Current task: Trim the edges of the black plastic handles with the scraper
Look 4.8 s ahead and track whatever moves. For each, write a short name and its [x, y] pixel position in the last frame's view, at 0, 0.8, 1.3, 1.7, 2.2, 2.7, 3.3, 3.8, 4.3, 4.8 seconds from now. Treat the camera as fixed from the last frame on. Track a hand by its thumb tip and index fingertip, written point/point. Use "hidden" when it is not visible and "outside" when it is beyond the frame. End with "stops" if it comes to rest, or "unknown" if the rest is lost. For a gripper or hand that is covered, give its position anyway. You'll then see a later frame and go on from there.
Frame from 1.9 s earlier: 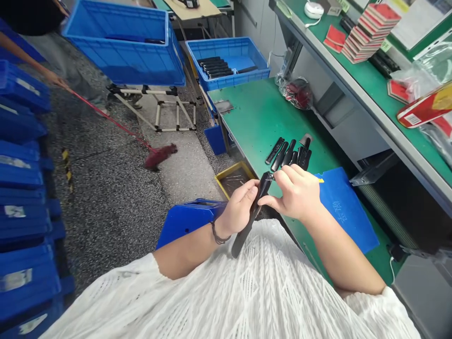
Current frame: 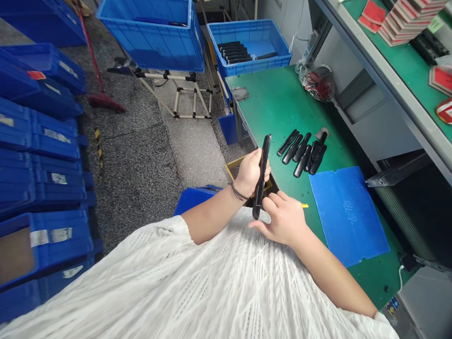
black plastic handle: [262, 177] [249, 171] [266, 196] [269, 199] [275, 196] [280, 192] [286, 193] [269, 202] [273, 200] [279, 192]
yellow-handled scraper: [285, 204] [273, 202] [288, 206] [302, 201] [310, 202] [307, 198] [322, 205] [323, 191] [332, 194] [312, 199]
left hand: [262, 144]/[265, 157] [241, 153]/[246, 157] [269, 184]/[262, 194] [272, 185]/[265, 195] [273, 178]/[268, 195] [279, 188]/[272, 201] [282, 191]/[275, 201] [280, 182]/[275, 197] [283, 176]/[278, 192] [291, 161]/[285, 180]
right hand: [246, 227]/[269, 212] [258, 203]/[262, 192] [268, 220]/[278, 202] [263, 214]/[284, 208] [272, 203]/[295, 207] [286, 204]/[292, 197] [284, 201]/[300, 210] [289, 198]/[304, 188] [284, 187]/[306, 192] [273, 200]/[292, 199]

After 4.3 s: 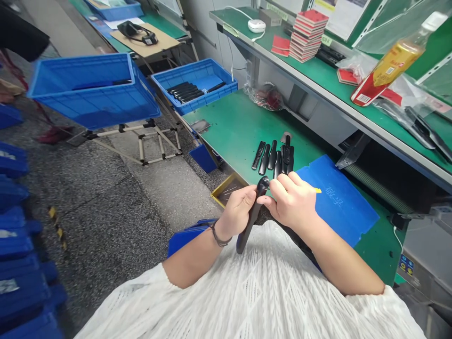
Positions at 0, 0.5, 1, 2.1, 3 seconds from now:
black plastic handle: [252, 215] [256, 205] [259, 198] [251, 186] [240, 159]
yellow-handled scraper: [298, 190] [287, 200] [286, 206] [279, 215] [304, 241]
left hand: [253, 190]/[256, 205] [256, 174]/[259, 192] [256, 166]/[261, 183] [245, 159]/[253, 168] [243, 156]/[242, 159]
right hand: [254, 201]/[279, 196] [251, 215]/[272, 206] [252, 220]/[272, 212] [262, 221]/[265, 214] [289, 231]/[287, 225]

